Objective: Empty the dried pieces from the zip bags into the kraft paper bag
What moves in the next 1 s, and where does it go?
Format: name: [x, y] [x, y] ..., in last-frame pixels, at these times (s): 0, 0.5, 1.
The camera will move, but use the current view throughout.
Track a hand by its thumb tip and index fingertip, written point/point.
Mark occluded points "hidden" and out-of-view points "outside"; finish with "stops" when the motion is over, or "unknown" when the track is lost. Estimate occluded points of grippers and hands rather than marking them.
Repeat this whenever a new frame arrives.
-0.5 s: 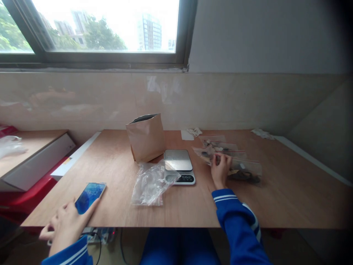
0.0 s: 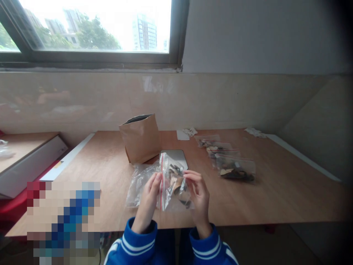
left hand: [162, 175]/[167, 181] [172, 186]/[172, 197] [177, 184]/[177, 193]
right hand: [189, 182]/[186, 178] [177, 193]/[178, 202] [179, 190]/[172, 197]

